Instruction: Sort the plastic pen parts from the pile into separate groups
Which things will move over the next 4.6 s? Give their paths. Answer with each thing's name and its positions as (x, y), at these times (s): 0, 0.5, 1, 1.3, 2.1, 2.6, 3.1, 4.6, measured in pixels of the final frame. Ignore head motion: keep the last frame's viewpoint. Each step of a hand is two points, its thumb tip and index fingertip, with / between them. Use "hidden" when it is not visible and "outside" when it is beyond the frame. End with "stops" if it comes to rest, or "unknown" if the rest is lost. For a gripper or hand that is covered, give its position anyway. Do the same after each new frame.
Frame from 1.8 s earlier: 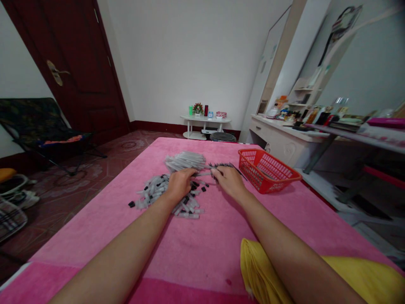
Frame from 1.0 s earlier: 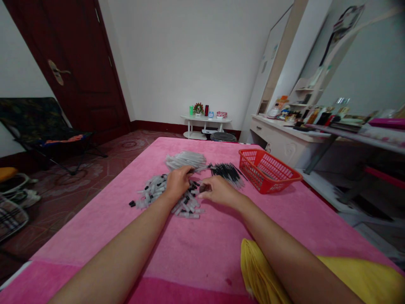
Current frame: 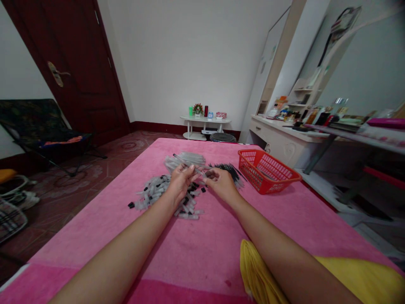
translucent pen barrel: (186, 165) (194, 172) (195, 172) (193, 168) (273, 156) hidden hidden hidden
left hand: (196, 166)/(192, 165) (199, 168)/(194, 169) (202, 171)/(196, 170) (201, 170)/(198, 168) (177, 171)/(181, 169) (180, 176)/(183, 174) (184, 171)/(187, 169) (182, 172)/(191, 166)
right hand: (205, 180)/(205, 177) (208, 176)/(206, 175) (207, 179)/(206, 181) (205, 179)/(209, 182) (273, 158)/(279, 160) (234, 169)/(234, 169) (232, 185)/(232, 183) (226, 176)/(222, 174)

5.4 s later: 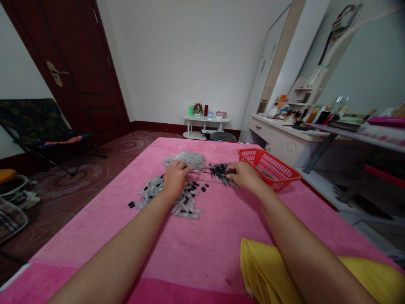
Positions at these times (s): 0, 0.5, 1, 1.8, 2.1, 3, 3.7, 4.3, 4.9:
translucent pen barrel: (189, 170) (191, 170) (182, 166) (195, 173) (196, 174) (197, 174) (197, 174) (194, 172) (180, 159)
left hand: (184, 174)/(194, 169) (188, 175)/(198, 169) (184, 168)/(189, 162) (191, 178)/(201, 174) (192, 179)/(201, 175) (194, 179)/(204, 175) (193, 179)/(204, 175) (191, 176)/(201, 172) (186, 162)/(185, 158)
right hand: (229, 176)/(225, 175) (219, 175)/(214, 169) (208, 187)/(208, 184) (210, 180)/(208, 180) (210, 181)/(208, 179) (209, 176)/(211, 183) (209, 177)/(210, 184) (205, 179)/(206, 191) (202, 218)/(196, 213)

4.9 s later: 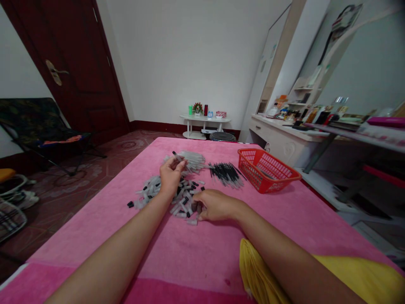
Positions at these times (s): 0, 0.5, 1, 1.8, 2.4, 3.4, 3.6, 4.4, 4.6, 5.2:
translucent pen barrel: (179, 159) (179, 161) (184, 165) (192, 170) (193, 169) (194, 169) (193, 168) (260, 157) hidden hidden
clear pen cap: (196, 216) (207, 179) (207, 172) (212, 176) (211, 177) (210, 175) (207, 176) hidden hidden hidden
left hand: (186, 162)/(184, 158) (185, 161)/(182, 160) (188, 161)/(184, 163) (195, 165)/(189, 166) (199, 167)/(192, 165) (195, 164)/(189, 164) (199, 166)/(195, 165) (178, 174)/(184, 169) (178, 175)/(185, 170) (179, 176)/(182, 173)
right hand: (201, 218)/(196, 213) (208, 176)/(210, 178) (208, 176)/(213, 173) (212, 177)/(209, 175) (209, 176)/(212, 179) (211, 175)/(210, 179) (209, 177)/(209, 182) (263, 159)/(267, 160) (254, 157)/(253, 156) (235, 183)/(235, 182)

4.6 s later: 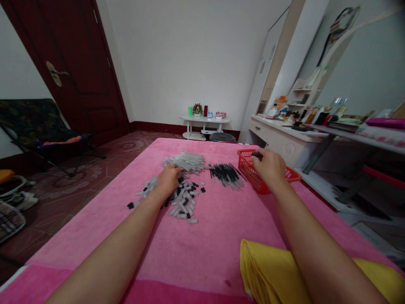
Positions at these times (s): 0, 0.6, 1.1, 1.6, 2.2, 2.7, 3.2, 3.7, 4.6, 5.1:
translucent pen barrel: hidden hidden (185, 172) (186, 173) (190, 170) (183, 168) (194, 178) stops
black ink refill: hidden hidden (208, 179) (209, 180) (205, 169) hidden hidden hidden hidden hidden
left hand: (178, 176)/(185, 171) (179, 177)/(182, 174) (187, 175)/(191, 173) (187, 175)/(192, 173) (191, 174)/(195, 170) (187, 171)/(189, 168) (197, 180)/(201, 178) (199, 182)/(202, 181) stops
right hand: (254, 158)/(253, 156) (235, 184)/(235, 183) (223, 183)/(219, 183) (225, 183)/(221, 183) (212, 176)/(212, 172) (206, 192)/(204, 189) (208, 184)/(207, 182) (208, 183)/(207, 182) (209, 180)/(209, 187) (207, 181)/(208, 185)

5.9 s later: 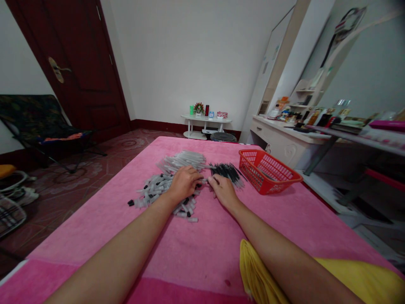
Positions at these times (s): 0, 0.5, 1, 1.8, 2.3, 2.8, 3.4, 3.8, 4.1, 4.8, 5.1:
translucent pen barrel: (197, 177) (198, 177) (197, 177) (195, 175) (180, 160) (184, 163) (189, 169) (194, 172) (196, 171) hidden hidden
clear pen cap: hidden (192, 220) (192, 220) (192, 220) (192, 205) (208, 182) (208, 180) (209, 181) (208, 182) hidden hidden
left hand: (201, 181)/(203, 180) (201, 181)/(204, 181) (201, 182)/(204, 181) (196, 176)/(201, 175) (188, 162)/(186, 159) (190, 161)/(185, 161) (194, 162)/(187, 164) (195, 164)/(190, 165) (199, 166)/(194, 165) (175, 172)/(180, 170) (179, 176)/(184, 171)
right hand: (209, 179)/(209, 187) (209, 179)/(210, 189) (208, 179)/(210, 188) (203, 184)/(207, 193) (193, 206)/(195, 206) (209, 184)/(207, 183) (210, 182)/(209, 181) (212, 181)/(210, 182) (209, 184)/(210, 189) unknown

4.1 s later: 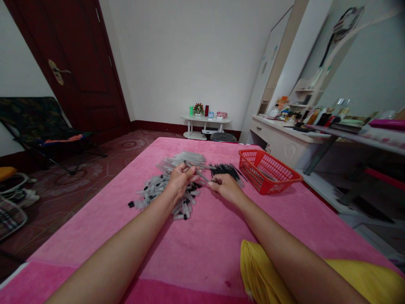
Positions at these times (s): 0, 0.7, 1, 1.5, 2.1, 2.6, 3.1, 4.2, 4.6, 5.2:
translucent pen barrel: hidden hidden hidden (185, 171) (190, 172) (187, 170) (190, 172) (184, 167) (193, 174) (195, 176)
left hand: (199, 167)/(194, 166) (175, 173)/(181, 171) (179, 176)/(185, 172) (188, 175)/(191, 174) (188, 176)/(196, 172) (183, 174)/(192, 170) (186, 175)/(194, 173) (186, 170)/(190, 166) (190, 177)/(199, 175) (191, 178)/(200, 176)

